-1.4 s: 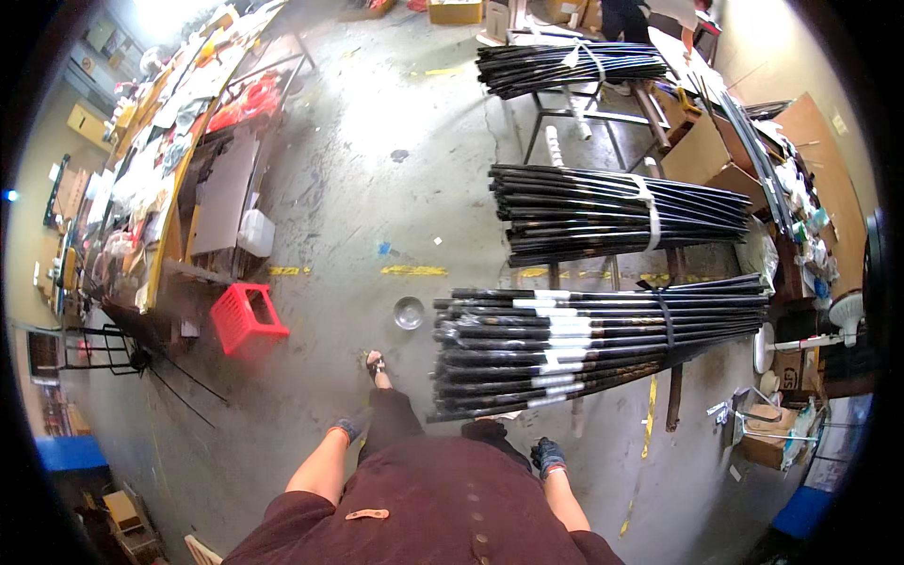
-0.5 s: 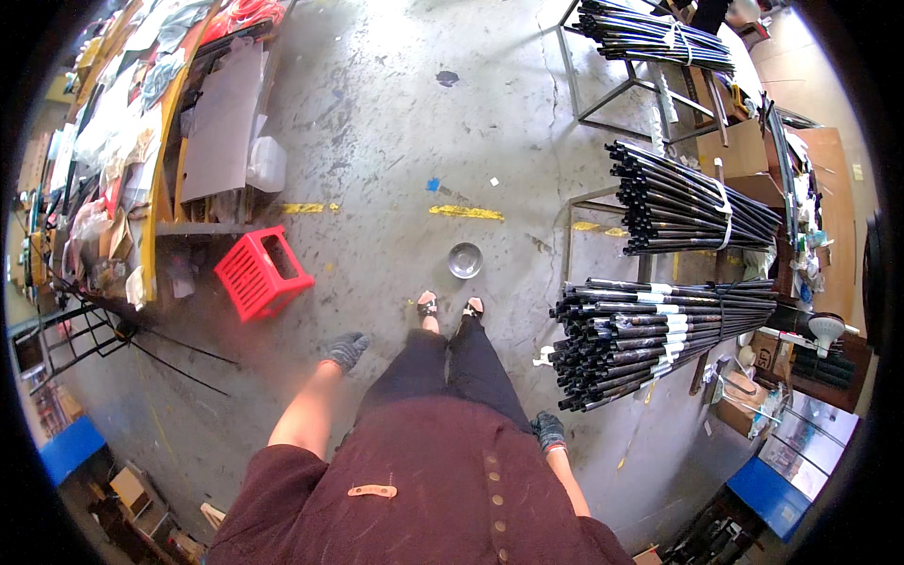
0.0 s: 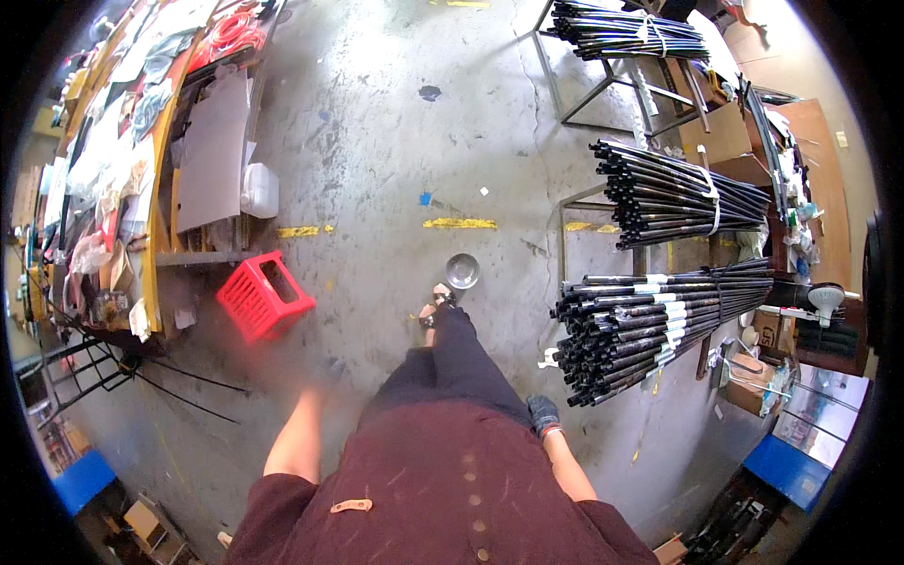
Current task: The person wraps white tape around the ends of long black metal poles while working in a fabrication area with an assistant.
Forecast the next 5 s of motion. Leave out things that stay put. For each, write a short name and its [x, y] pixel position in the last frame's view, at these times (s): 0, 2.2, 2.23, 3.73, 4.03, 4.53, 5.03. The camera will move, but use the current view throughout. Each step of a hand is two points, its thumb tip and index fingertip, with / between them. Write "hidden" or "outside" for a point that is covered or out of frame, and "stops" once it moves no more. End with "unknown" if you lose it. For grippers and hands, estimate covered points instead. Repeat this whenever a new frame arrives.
bundle of black poles tied with a white strap: [684, 198] [684, 208] [683, 211] [694, 203] [700, 185] [666, 124] [662, 97]
left hand: [341, 368]/[338, 362] [602, 143]/[606, 161] [598, 145]/[602, 164] [612, 139]/[610, 148] [604, 118]/[602, 127] [572, 73]/[566, 82] [587, 61]/[589, 69]
right hand: [528, 405]/[527, 405] [700, 206]/[710, 213] [701, 204]/[712, 211] [723, 190]/[724, 193] [729, 162]/[732, 166] [694, 101]/[697, 104] [683, 75]/[686, 77]

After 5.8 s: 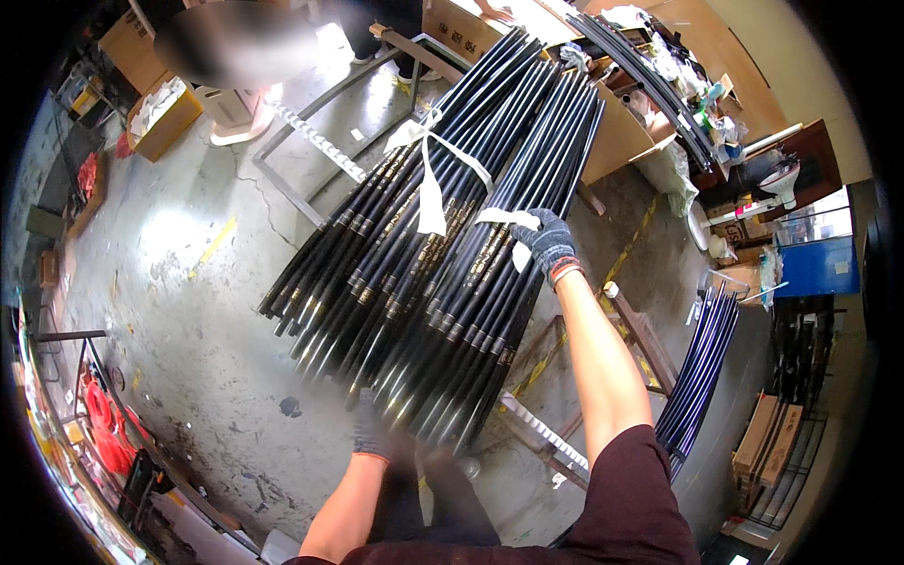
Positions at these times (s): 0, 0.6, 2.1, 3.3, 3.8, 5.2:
left hand: [363, 391]/[383, 387] [332, 383]/[347, 376] [340, 406]/[324, 395] [327, 266]/[308, 230] [313, 255]/[306, 230] [423, 411]/[419, 389]
right hand: [515, 229]/[528, 217] [507, 237]/[519, 223] [498, 346]/[516, 343] [516, 285]/[546, 272] [471, 262]/[527, 233] [475, 399]/[489, 386]

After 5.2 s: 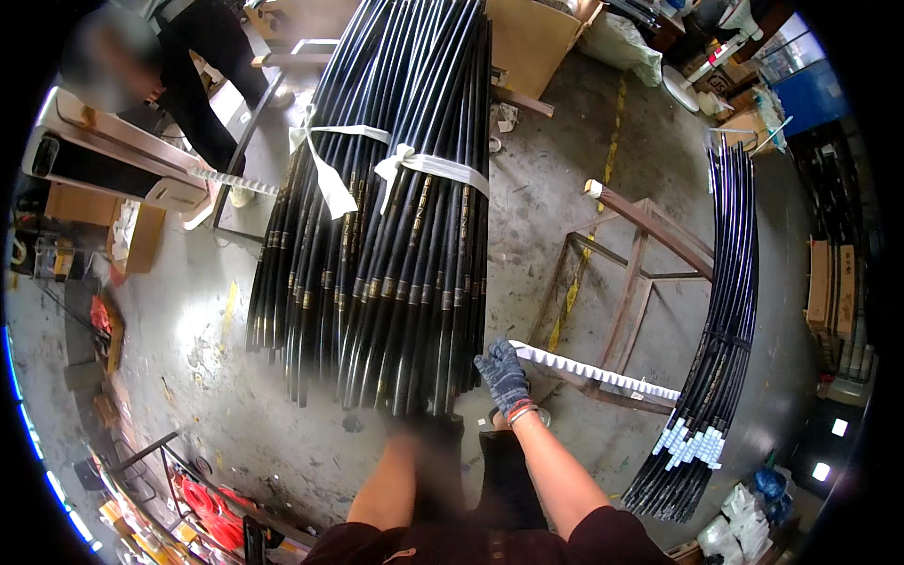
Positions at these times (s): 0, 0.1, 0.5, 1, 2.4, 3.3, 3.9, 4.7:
left hand: [427, 391]/[417, 370] [432, 393]/[422, 371] [422, 390]/[420, 372] [425, 379]/[426, 362] [423, 405]/[442, 396] [423, 379]/[431, 360] [421, 378]/[429, 361] [382, 382]/[392, 356]
right hand: [479, 360]/[493, 340] [487, 373]/[495, 355] [522, 452]/[525, 444] [569, 475]/[571, 470] [603, 475]/[598, 471] [614, 486]/[612, 485] [622, 483]/[619, 479] [612, 481]/[606, 478]

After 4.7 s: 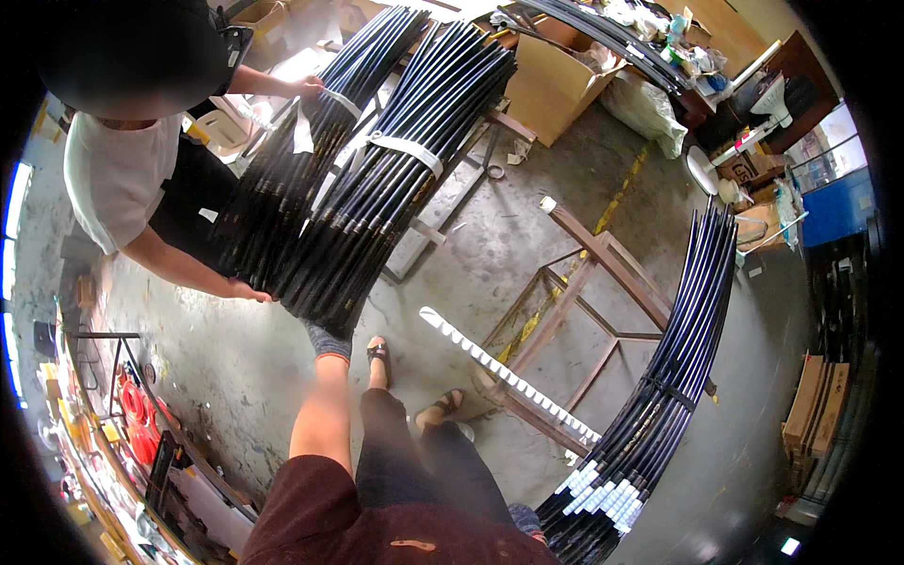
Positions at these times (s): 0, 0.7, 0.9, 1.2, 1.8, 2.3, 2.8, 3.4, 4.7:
bundle of black poles with white bands: [664, 398] [664, 398] [664, 398] [664, 398] [664, 398] [664, 398] [664, 398] [645, 409] [652, 403]
black tie strap: [668, 391] [668, 391] [668, 391] [668, 391] [668, 391] [668, 391] [668, 391] [668, 391] [637, 375]
left hand: [311, 306]/[328, 290] [338, 342]/[344, 341] [364, 388]/[368, 386] [336, 444]/[337, 435] [338, 451]/[336, 447] [445, 484]/[441, 472] [551, 462]/[547, 442] [637, 375]/[624, 366] [604, 391]/[603, 388]
right hand: [510, 515]/[506, 510] [495, 511]/[494, 508] [484, 513]/[485, 510] [446, 528]/[448, 524] [437, 555]/[437, 550] outside [626, 517]/[636, 508] [622, 488]/[658, 469] [669, 393]/[680, 382]

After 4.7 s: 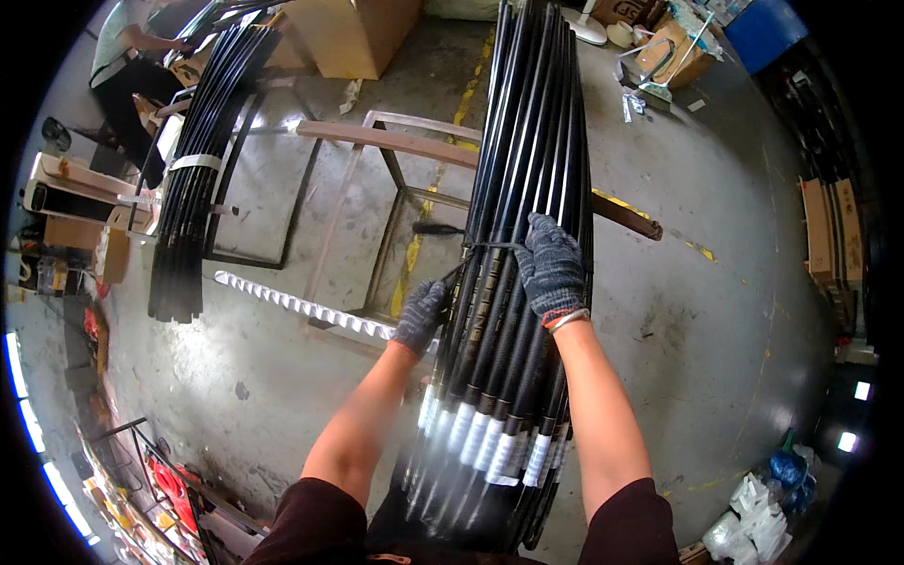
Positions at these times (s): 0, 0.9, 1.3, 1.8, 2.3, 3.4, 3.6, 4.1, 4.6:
bundle of black poles with white bands: [517, 275] [509, 286] [497, 290] [488, 286] [487, 287] [482, 289] [478, 290] [483, 304] [476, 300]
black tie strap: [473, 246] [608, 260] [602, 261] [573, 242] [577, 269] [607, 297] [611, 299] [621, 317] [616, 322]
left hand: [439, 284]/[445, 281] [421, 293]/[425, 279] [416, 359]/[384, 303] [408, 379]/[381, 330] [390, 373]/[370, 327] [359, 352]/[353, 332] [352, 350]/[345, 328] [446, 413]/[439, 379] [326, 509]/[318, 499]
right hand: [522, 250]/[529, 226] [603, 311]/[590, 304] [571, 317]/[585, 307] [525, 319]/[570, 289] [555, 324]/[576, 316] [599, 324]/[590, 325] [600, 324]/[593, 326] [606, 340]/[602, 339] [603, 354]/[604, 349]

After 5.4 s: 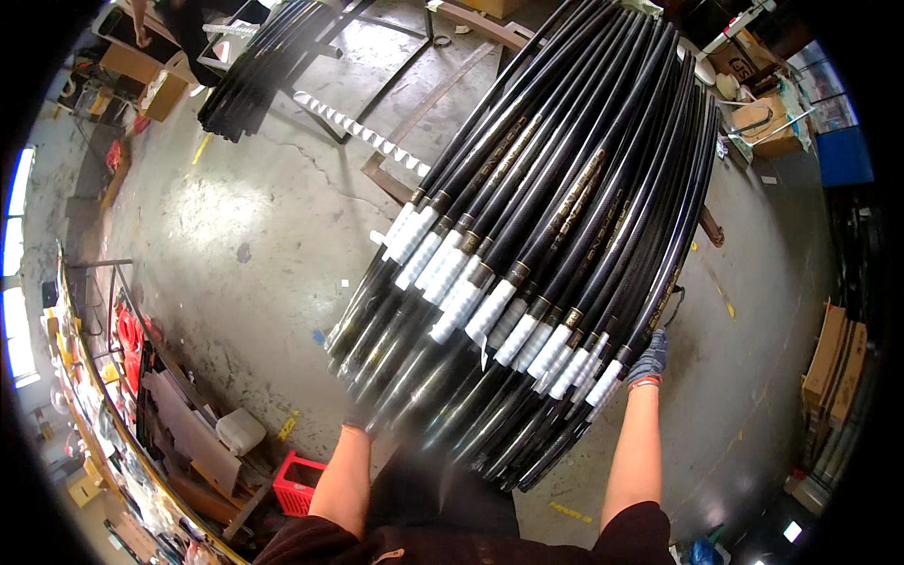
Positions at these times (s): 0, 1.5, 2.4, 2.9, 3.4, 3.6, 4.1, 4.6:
bundle of black poles with white bands: [551, 219] [545, 234] [563, 225] [559, 223] [572, 211] [569, 194] [581, 170] [594, 154]
black tie strap: [675, 308] [670, 304] [646, 282] [656, 339] [660, 463] [636, 493] [729, 400] [725, 363]
left hand: [361, 367]/[380, 356] [459, 435]/[462, 410] [477, 478]/[470, 474] [613, 364]/[614, 348] [622, 359]/[620, 344] [620, 353]/[619, 338] [626, 350]/[634, 321] [666, 322]/[649, 305]
right hand: [661, 329]/[654, 324] [654, 323]/[647, 321] [629, 315]/[632, 314] [683, 355]/[674, 351] [650, 518]/[651, 520] [631, 518]/[631, 521] [733, 401]/[733, 405] [735, 378]/[732, 383]

